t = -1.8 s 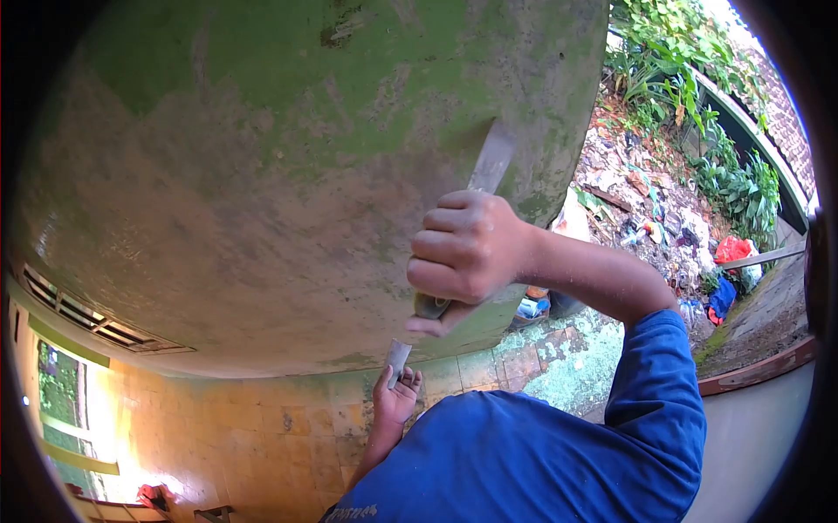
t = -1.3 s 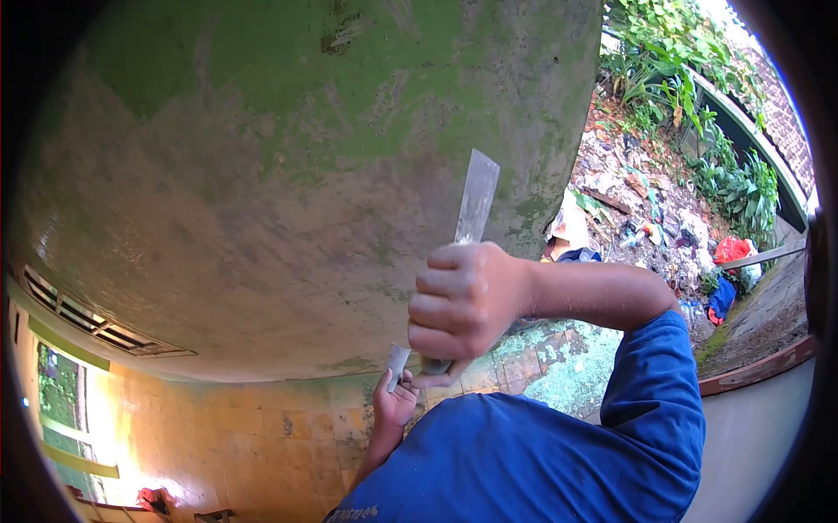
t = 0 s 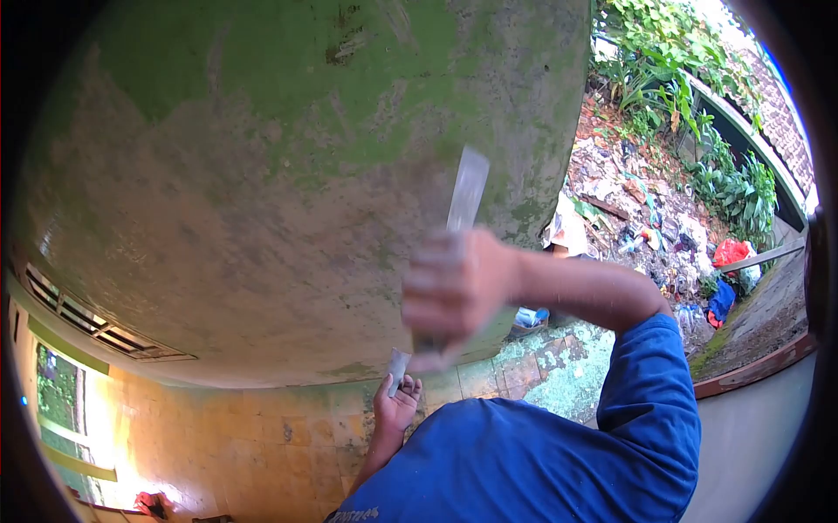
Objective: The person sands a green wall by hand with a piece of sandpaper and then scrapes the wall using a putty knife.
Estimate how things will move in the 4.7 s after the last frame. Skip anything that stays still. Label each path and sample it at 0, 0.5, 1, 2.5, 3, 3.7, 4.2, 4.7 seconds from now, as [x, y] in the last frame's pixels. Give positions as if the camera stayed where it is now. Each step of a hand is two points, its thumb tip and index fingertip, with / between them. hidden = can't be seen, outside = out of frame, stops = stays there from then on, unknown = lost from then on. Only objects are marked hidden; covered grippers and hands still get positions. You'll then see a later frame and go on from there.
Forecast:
metal putty knife with yellow-green handle: [457, 229] [456, 236] [473, 186] [430, 170] [420, 225] [425, 116] [423, 118] [403, 212]
right hand: [418, 355]/[447, 305] [413, 364]/[444, 310] [415, 324]/[450, 268] [389, 330]/[409, 272] [407, 340]/[420, 295] [393, 292]/[426, 223] [399, 311]/[430, 238] [381, 354]/[411, 296]

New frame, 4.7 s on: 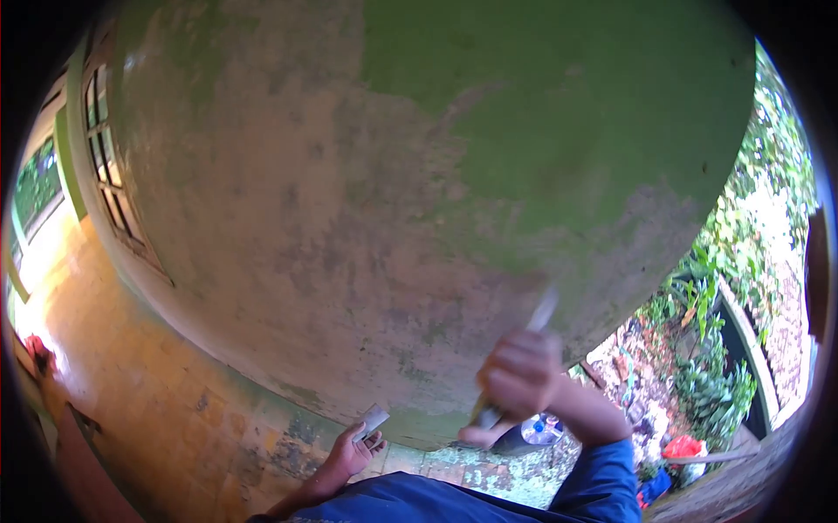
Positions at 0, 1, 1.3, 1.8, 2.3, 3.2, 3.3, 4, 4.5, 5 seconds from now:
metal putty knife with yellow-green handle: [534, 328] [236, 420] [189, 430] [144, 401] [103, 342] [118, 279] [124, 281] [148, 318] [171, 332] [197, 362]
folded gray sandpaper: [372, 420] [221, 433] [187, 444] [140, 418] [101, 361] [114, 287] [114, 286] [118, 140] [134, 113] [131, 119]
left hand: [360, 425]/[367, 421] [224, 441]/[229, 433] [190, 451]/[195, 445] [141, 423]/[143, 419] [100, 365]/[101, 364] [112, 289]/[115, 291] [113, 284]/[116, 287] [118, 148]/[115, 133] [139, 132]/[132, 102] [130, 90]/[117, 74]
right hand: [461, 420]/[501, 386] [232, 427]/[233, 417] [187, 437]/[188, 433] [145, 410]/[146, 406] [102, 349]/[102, 347] [111, 283]/[116, 283] [117, 284]/[123, 285] [145, 309]/[149, 314] [168, 324]/[171, 328] [196, 349]/[199, 354]

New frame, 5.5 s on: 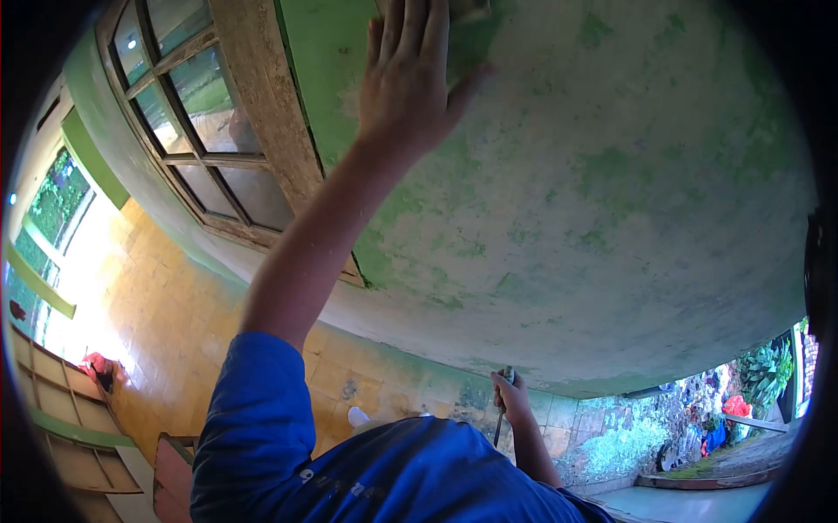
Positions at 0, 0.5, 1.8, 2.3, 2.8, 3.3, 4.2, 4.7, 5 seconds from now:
metal putty knife with yellow-green handle: [505, 388] [503, 391] [507, 397] [468, 396] [448, 399] [444, 400] [305, 202] [312, 115] [307, 95]
folded gray sandpaper: [458, 8] [474, 228] [384, 152] [325, 101] [367, 248] [356, 262] [285, 336] [284, 317] [285, 315]
left hand: [483, 61]/outside [502, 275]/[470, 224] [423, 179]/[365, 140] [334, 130]/[310, 96] [383, 273]/[359, 243] [373, 268]/[363, 257] [289, 337]/[293, 338] [287, 318]/[291, 316] [288, 314]/[291, 313]
right hand: [495, 375]/[498, 381] [493, 378]/[496, 383] [500, 382]/[502, 386] [462, 378]/[465, 383] [446, 376]/[450, 382] [449, 378]/[450, 385] [311, 202]/[331, 197] [311, 143]/[301, 134] [329, 110]/[311, 104]

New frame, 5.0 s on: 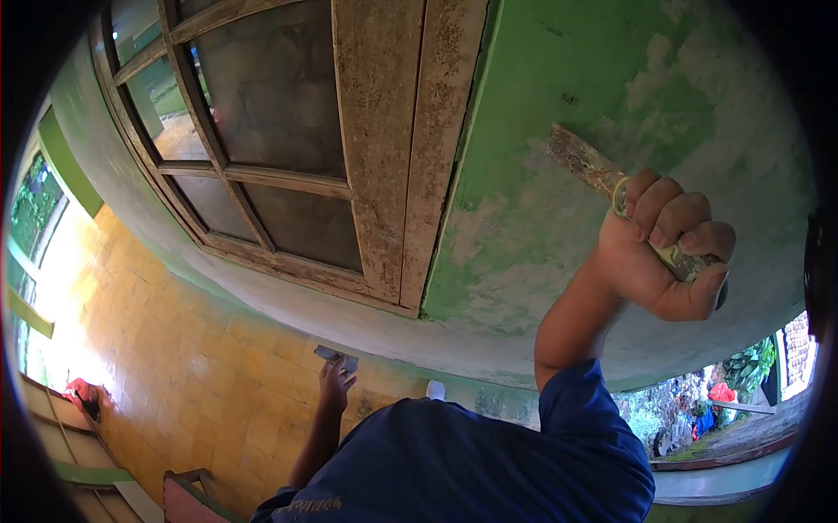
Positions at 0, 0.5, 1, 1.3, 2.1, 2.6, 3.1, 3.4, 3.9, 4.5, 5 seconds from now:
metal putty knife with yellow-green handle: [617, 188] [658, 216] [630, 183] [642, 195] [639, 186] [651, 189] [661, 190] [654, 181] [675, 205] [669, 190] [687, 215]
folded gray sandpaper: [337, 358] [340, 359] [344, 360] [344, 364] [355, 351] [361, 345] [365, 347] stops
right hand: [726, 293]/[691, 254] [744, 316]/[718, 287] [735, 265]/[704, 245] [737, 291]/[711, 265] [742, 311]/[721, 283] [747, 314]/[729, 290] [744, 301]/[721, 280] [744, 274]/[722, 258] [747, 294]/[725, 272] [752, 292]/[730, 274] [755, 300]/[735, 276]

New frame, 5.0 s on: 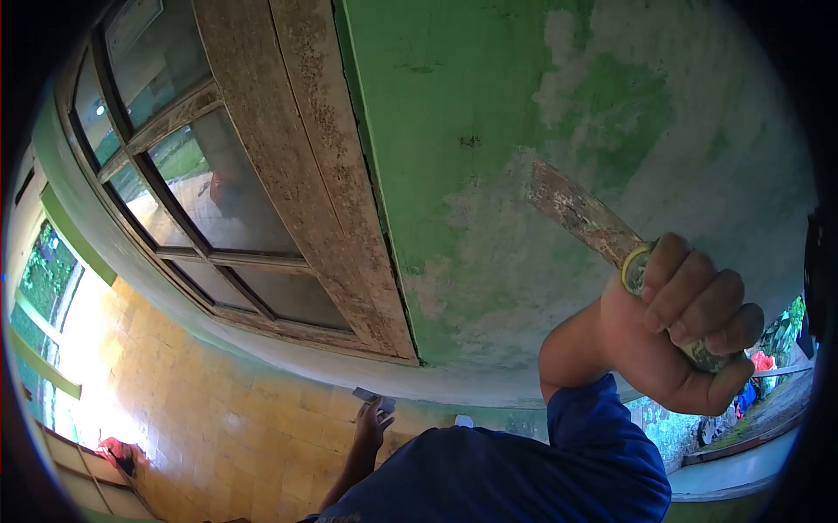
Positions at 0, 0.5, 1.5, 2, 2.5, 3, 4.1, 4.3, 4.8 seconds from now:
metal putty knife with yellow-green handle: [631, 258] [616, 234] [630, 255] [625, 257] [598, 229] [600, 234] [638, 267] [590, 231] [591, 237]
right hand: [743, 357]/[705, 338] [742, 340]/[705, 325] [746, 357]/[711, 348] [747, 361]/[706, 346] [734, 339]/[687, 320] [736, 365]/[695, 344] [737, 354]/[700, 340] [722, 314]/[678, 315] [720, 354]/[679, 337]

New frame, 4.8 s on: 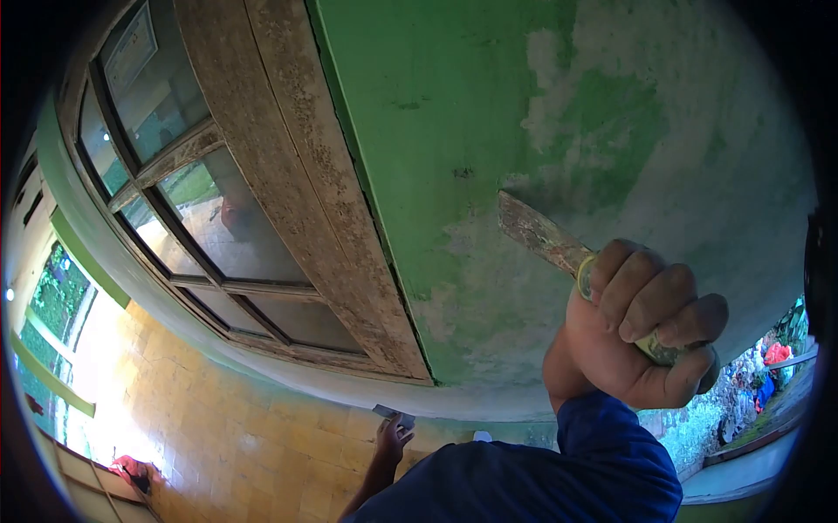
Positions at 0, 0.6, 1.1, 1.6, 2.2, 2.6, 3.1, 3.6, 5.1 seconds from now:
metal putty knife with yellow-green handle: [581, 267] [589, 261] [602, 281] [630, 284] [624, 277] [618, 274] [630, 283] [575, 278] [561, 495]
folded gray sandpaper: [394, 416] [396, 416] [397, 416] [400, 416] [399, 417] [397, 416] [399, 412] [398, 416] [456, 483]
left hand: [398, 417]/[400, 415] [400, 418]/[401, 415] [401, 417]/[402, 414] [404, 417]/[405, 414] [404, 419]/[406, 416] [402, 415]/[404, 413] [403, 413]/[404, 410] [401, 416]/[402, 414] [464, 487]/[462, 478]
right hand: [714, 377]/[672, 361] [721, 356]/[676, 340] [724, 395]/[680, 373] [742, 391]/[707, 364] [740, 377]/[698, 362] [731, 385]/[690, 356] [744, 357]/[702, 337] [718, 359]/[667, 335] [555, 506]/[553, 494]

